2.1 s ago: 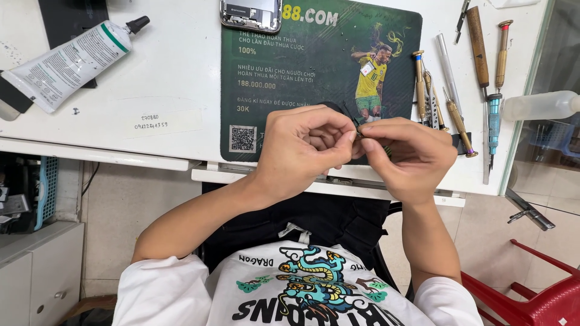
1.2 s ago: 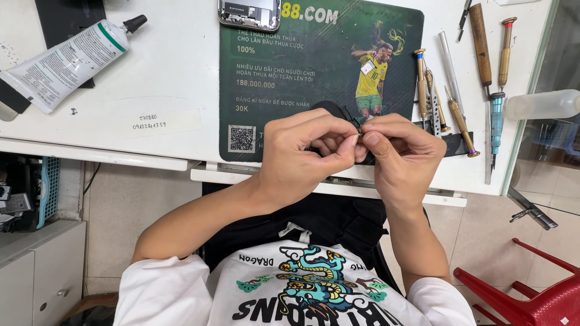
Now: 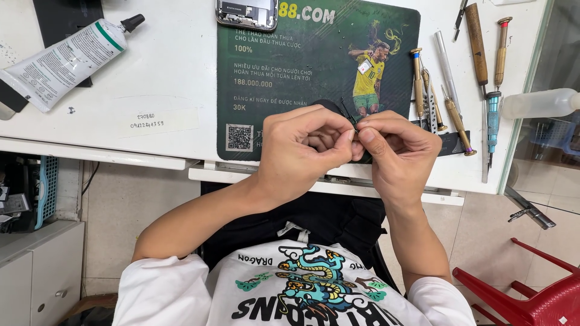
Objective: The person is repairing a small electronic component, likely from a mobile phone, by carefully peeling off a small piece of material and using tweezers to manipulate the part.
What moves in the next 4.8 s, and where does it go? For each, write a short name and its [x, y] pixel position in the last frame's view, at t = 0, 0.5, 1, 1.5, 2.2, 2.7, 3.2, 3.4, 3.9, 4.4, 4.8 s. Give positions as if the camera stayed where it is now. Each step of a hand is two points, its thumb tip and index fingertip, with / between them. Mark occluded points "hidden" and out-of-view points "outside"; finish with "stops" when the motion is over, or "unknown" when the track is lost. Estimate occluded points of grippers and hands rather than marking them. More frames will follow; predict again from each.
left hand: [353, 134]/[352, 141] [353, 137]/[353, 144] [351, 133]/[347, 140] [348, 131]/[343, 137] [349, 132]/[344, 138] [348, 133]/[344, 140] [347, 131]/[344, 139] [348, 130]/[342, 138] [347, 131]/[341, 137] [352, 133]/[349, 139] [354, 135]/[350, 143]
right hand: [361, 131]/[363, 127] [359, 136]/[362, 130] [361, 133]/[361, 126] [362, 122]/[363, 124] [355, 128]/[360, 132] [357, 127]/[360, 133] [351, 129]/[356, 135] [349, 131]/[356, 135] [358, 132]/[362, 122] stops

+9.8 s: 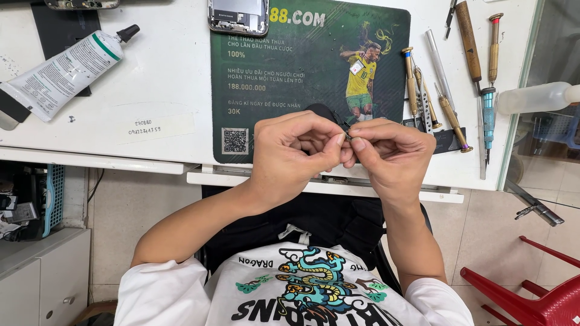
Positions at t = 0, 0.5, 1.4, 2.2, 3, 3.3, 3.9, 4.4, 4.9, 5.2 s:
black charging coil with flex cable: [333, 115] [334, 113] [333, 113] [332, 114] [330, 113] [332, 114] [333, 113] [333, 114] [346, 132] [337, 120]
left hand: [344, 139]/[342, 142] [343, 136]/[340, 141] [341, 134]/[340, 140] [342, 135]/[342, 141] [339, 137]/[341, 141] [339, 138]/[341, 140] [338, 136]/[342, 138] [343, 135]/[346, 137] [352, 149]/[354, 130] [357, 148]/[359, 141]
right hand: [350, 141]/[353, 134] [350, 137]/[351, 130] [348, 133]/[352, 130] [353, 133]/[357, 134] [350, 136]/[351, 140] [351, 132]/[350, 138] [349, 135]/[349, 130] [349, 133]/[351, 129] [357, 141]/[360, 140] [357, 146]/[358, 144]

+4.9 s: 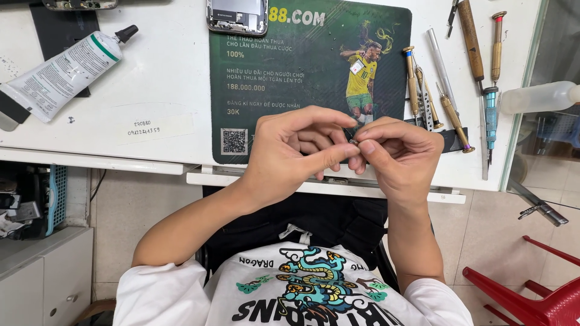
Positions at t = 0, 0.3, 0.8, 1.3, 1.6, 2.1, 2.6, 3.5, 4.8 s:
black charging coil with flex cable: [346, 133] [337, 121] [337, 116] [330, 135] [330, 131] [333, 132] [328, 112] stops
perforated metal tweezers: [425, 106] [425, 106] [425, 106] [425, 106] [425, 106] [431, 102] [425, 135] [416, 153] [409, 161]
left hand: [352, 151]/[353, 131] [357, 150]/[359, 143] [351, 140]/[350, 137] [351, 141]/[351, 139] [351, 132]/[350, 132] [354, 135]/[353, 136] [352, 134]/[353, 134] [354, 130]/[350, 130] [348, 126]/[349, 129]
right hand: [358, 142]/[361, 141] [357, 147]/[359, 145] [357, 141]/[361, 126] [386, 126]/[382, 120] [448, 98]/[445, 96] [431, 99]/[437, 80] [420, 136]/[434, 132] [407, 149]/[407, 141] [397, 155]/[399, 147]

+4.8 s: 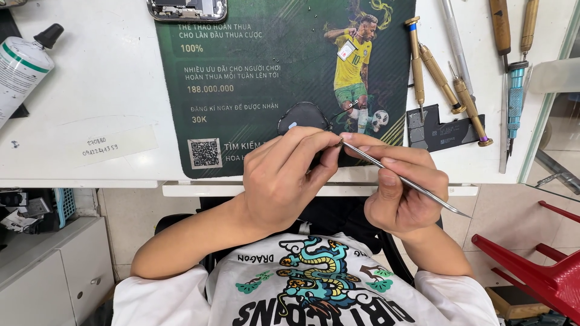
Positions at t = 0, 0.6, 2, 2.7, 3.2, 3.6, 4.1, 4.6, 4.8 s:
black charging coil with flex cable: [305, 120] [306, 121] [310, 122] [311, 125] [312, 125] [312, 123] [316, 127] stops
perforated metal tweezers: [405, 179] [397, 189] [396, 195] [399, 200] [401, 203] [396, 204] [405, 203] [413, 165] [410, 168]
left hand: [331, 138]/[332, 141] [333, 140]/[332, 142] [335, 145]/[336, 143] [336, 148]/[336, 145] [336, 147]/[336, 144] [337, 149]/[338, 144] [340, 150]/[338, 147] [342, 157]/[340, 156] [341, 159]/[340, 156]
right hand: [391, 172]/[394, 162] [387, 175]/[385, 164] [385, 179]/[384, 168] [391, 180]/[388, 169] [391, 182]/[390, 171] [385, 181]/[384, 171] [399, 184]/[401, 170] [401, 150]/[395, 143] [390, 155]/[375, 148]

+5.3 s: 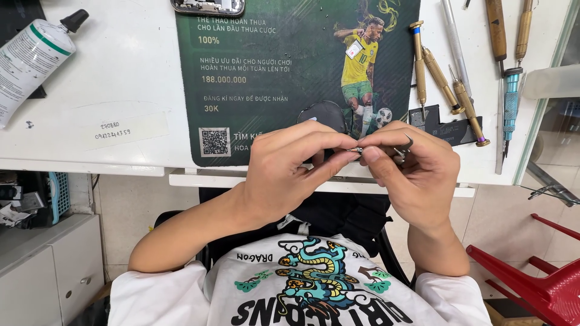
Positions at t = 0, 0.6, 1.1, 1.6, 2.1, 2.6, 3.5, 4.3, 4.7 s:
black charging coil with flex cable: [324, 119] [326, 120] [325, 121] [327, 123] [325, 130] [325, 130] [325, 130] [325, 130] [320, 133]
perforated metal tweezers: [402, 152] [407, 137] [410, 134] [400, 154] [434, 135] [424, 131] [424, 133] [421, 134] [360, 155]
left hand: [354, 155]/[353, 147] [356, 160]/[356, 142] [354, 161]/[351, 148] [361, 159]/[358, 150] [320, 141]/[319, 133] [363, 122]/[349, 121] [361, 115]/[350, 114] [305, 133]/[302, 118] [306, 146]/[298, 129]
right hand: [367, 145]/[362, 147] [374, 144]/[371, 148] [376, 139]/[374, 145] [366, 147]/[369, 153] [402, 128]/[400, 129] [406, 115]/[402, 117] [404, 116]/[402, 118] [399, 119]/[399, 119] [337, 149]/[343, 134]

